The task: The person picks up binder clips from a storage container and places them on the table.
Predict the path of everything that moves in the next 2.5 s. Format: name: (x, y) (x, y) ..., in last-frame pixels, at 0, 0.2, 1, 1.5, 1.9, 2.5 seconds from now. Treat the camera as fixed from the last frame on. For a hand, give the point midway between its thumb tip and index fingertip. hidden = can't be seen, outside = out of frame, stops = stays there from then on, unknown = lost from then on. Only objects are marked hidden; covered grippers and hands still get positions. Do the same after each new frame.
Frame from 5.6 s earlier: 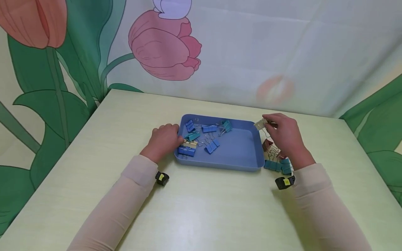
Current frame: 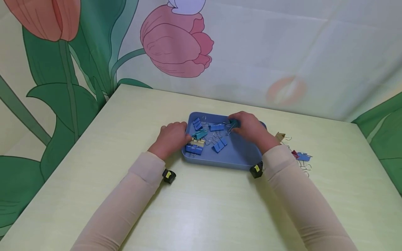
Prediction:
teal binder clip: (234, 124) (234, 124) (238, 122) (247, 118) (257, 116) (271, 117)
right hand: (223, 124) (222, 125) (226, 124) (233, 119) (241, 118) (255, 118)

